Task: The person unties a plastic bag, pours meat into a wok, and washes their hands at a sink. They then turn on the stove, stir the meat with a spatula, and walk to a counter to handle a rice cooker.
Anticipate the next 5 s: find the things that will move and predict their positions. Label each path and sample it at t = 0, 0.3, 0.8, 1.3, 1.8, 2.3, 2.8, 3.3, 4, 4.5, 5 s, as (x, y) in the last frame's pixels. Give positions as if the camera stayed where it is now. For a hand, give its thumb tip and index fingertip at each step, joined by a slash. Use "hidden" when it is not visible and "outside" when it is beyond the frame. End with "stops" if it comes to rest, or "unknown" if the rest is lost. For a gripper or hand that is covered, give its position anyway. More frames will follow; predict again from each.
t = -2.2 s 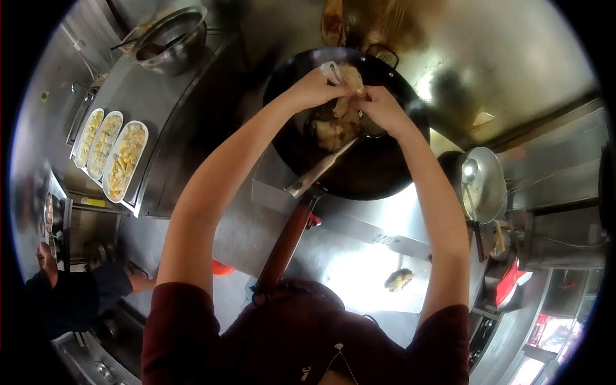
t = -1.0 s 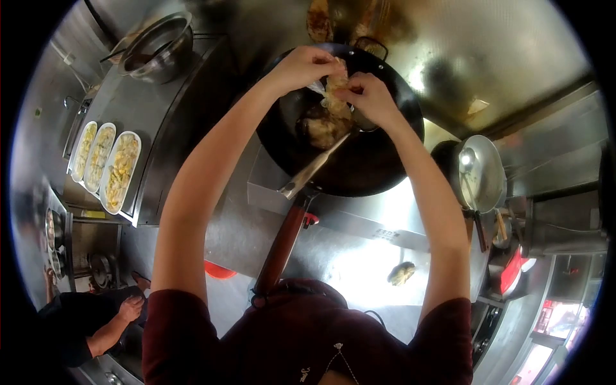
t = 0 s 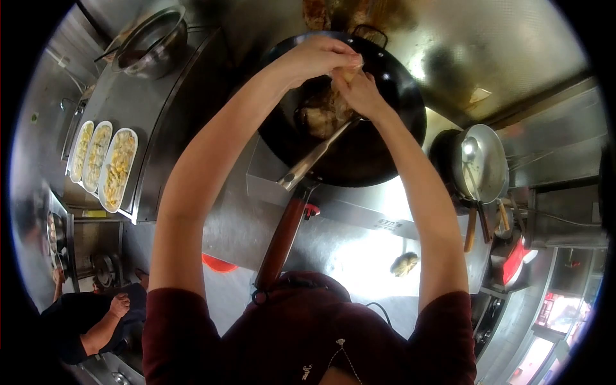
clear plastic meat bag: (346, 79) (350, 75) (352, 69) (351, 68) (349, 69) (345, 69) (330, 73) (329, 67) (342, 56) (347, 59) (349, 60)
left hand: (359, 58)/(357, 64) (360, 57)/(360, 60) (358, 55)/(360, 57) (358, 55)/(359, 57) (353, 54)/(353, 55) (348, 51)/(348, 50) (348, 50)/(344, 52) (357, 44)/(355, 46) (351, 39)/(353, 42) (355, 40)/(353, 45) (357, 40)/(360, 50)
right hand: (333, 75)/(334, 68) (334, 73)/(339, 67) (334, 73)/(337, 73) (333, 72)/(331, 74) (333, 77)/(332, 73) (330, 77)/(330, 70) (325, 72)/(345, 37) (333, 54)/(337, 31) (330, 54)/(333, 39) (333, 60)/(330, 51) (331, 65)/(331, 52)

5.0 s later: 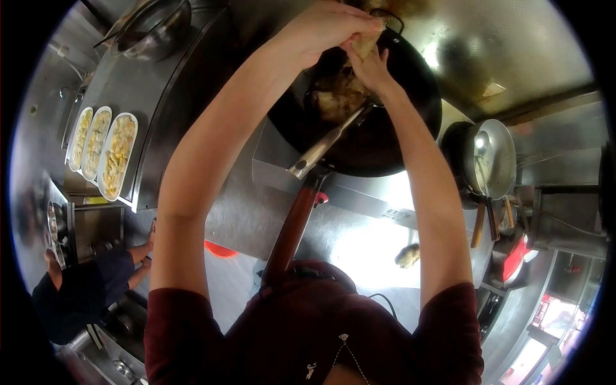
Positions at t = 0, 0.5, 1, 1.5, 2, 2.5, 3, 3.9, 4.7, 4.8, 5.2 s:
clear plastic meat bag: (366, 43) (365, 45) (366, 41) (364, 42) (341, 29) (281, 46) (144, 240) (227, 229) stops
left hand: (382, 22)/(383, 32) (381, 23)/(373, 40) (382, 20)/(380, 32) (383, 20)/(374, 37) outside (153, 58)/(178, 35) (100, 289)/(103, 281) (221, 289)/(225, 290) (164, 328)/(166, 326) (153, 333)/(155, 330) (132, 333)/(133, 329)
right hand: (347, 47)/(346, 34) (341, 50)/(343, 37) (338, 53)/(337, 56) (332, 58)/(346, 75) (360, 65)/(354, 49) (380, 63)/(377, 57) (397, 53)/(387, 51) (425, 86)/(410, 78) (58, 244)/(51, 232) (52, 254)/(49, 247) (47, 256)/(45, 255)

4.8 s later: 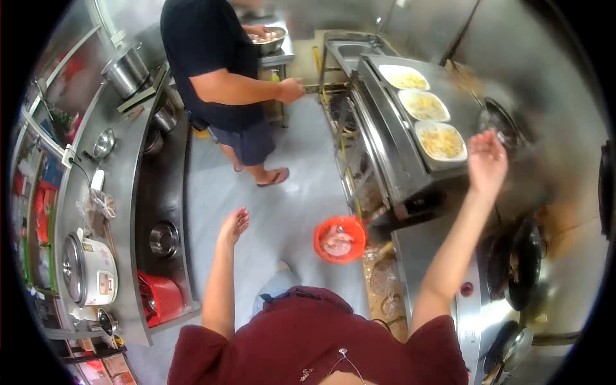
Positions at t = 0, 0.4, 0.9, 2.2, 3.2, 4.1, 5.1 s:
chrome faucet handle: hidden hidden (364, 12) (371, 32) stops
left hand: (240, 209)/(244, 210) (222, 174)/(227, 176) (298, 78)/(301, 80) (373, 38)/(368, 39) (376, 36)/(378, 40) (375, 53)/(375, 55) (365, 53)/(367, 53)
right hand: (496, 141)/(492, 131) (390, 63)/(384, 58) (373, 32)/(370, 31) (380, 43)/(378, 44) (373, 54)/(369, 57) (368, 36)/(368, 43) (365, 45)/(365, 46)

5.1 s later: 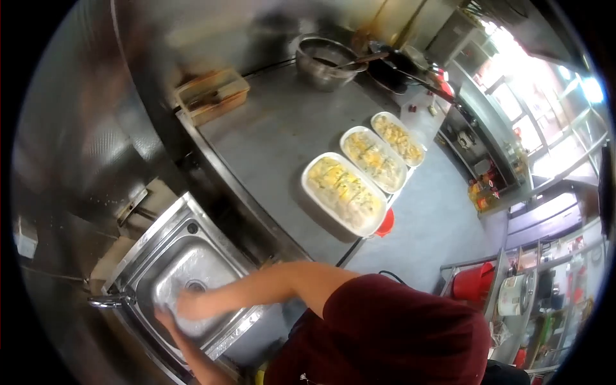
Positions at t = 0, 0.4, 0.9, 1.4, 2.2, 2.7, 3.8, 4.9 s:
red and black stove knob: hidden (413, 109) (413, 109) (413, 109) (400, 110) (405, 113) (406, 113) (401, 116)
left hand: (162, 303)/(155, 300) (260, 301)/(259, 301) (339, 276)/(337, 282) (426, 148)/(422, 149) (404, 109)/(401, 109) (407, 110)/(409, 113) stops
right hand: (194, 313)/(193, 310) (349, 306)/(346, 300) (444, 222)/(446, 208) (473, 227)/(475, 225) (474, 176)/(474, 177) (449, 170)/(449, 172) (452, 145)/(451, 148) (450, 148)/(450, 150)

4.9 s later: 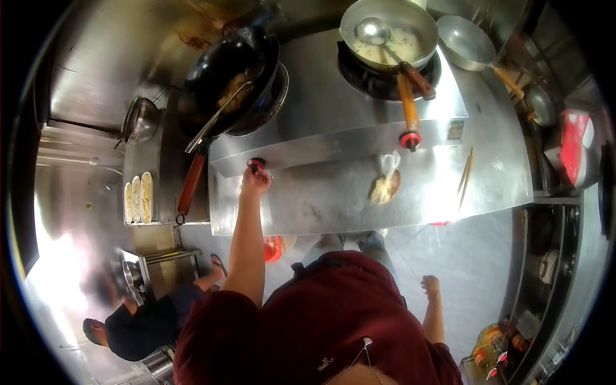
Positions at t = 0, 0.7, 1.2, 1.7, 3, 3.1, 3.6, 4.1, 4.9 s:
left hand: (249, 163)/(255, 169) (248, 164)/(256, 169) (249, 162)/(257, 169) (230, 208)/(237, 204) (499, 268)/(496, 273) (519, 257)/(515, 261) (542, 273)/(539, 276) (538, 299)/(534, 301) (514, 307)/(514, 302)
right hand: (423, 277)/(422, 278) (423, 279)/(423, 281) (426, 279)/(425, 282) (414, 301)/(416, 294) (512, 355)/(513, 353) (519, 358)/(520, 357) unknown

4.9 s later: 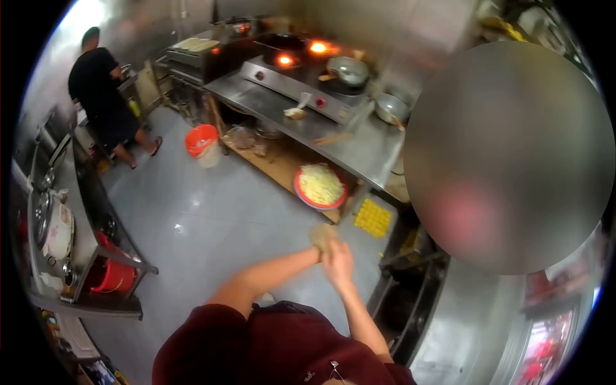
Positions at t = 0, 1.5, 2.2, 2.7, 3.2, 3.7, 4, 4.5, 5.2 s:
metal spatula: (272, 49) (272, 49) (272, 49) (272, 49) (272, 49) (275, 47) (289, 49) (287, 43) (284, 45)
beige wiping cloth: (322, 238) (263, 92) (239, 81) (212, 83) (219, 84) (224, 80) (234, 75) stops
left hand: (334, 250)/(336, 248) (199, 96)/(199, 101) (184, 109)/(185, 114) (174, 101)/(174, 105) (206, 86)/(206, 89) (224, 81)/(224, 75) (233, 74)/(235, 70) stops
right hand: (326, 253)/(330, 239) (260, 88)/(267, 85) (234, 80)/(237, 75) (205, 83)/(205, 79) (255, 52)/(255, 53) (265, 45)/(269, 48) (283, 47)/(289, 47) (291, 35)/(291, 33) (287, 38)/(287, 37)

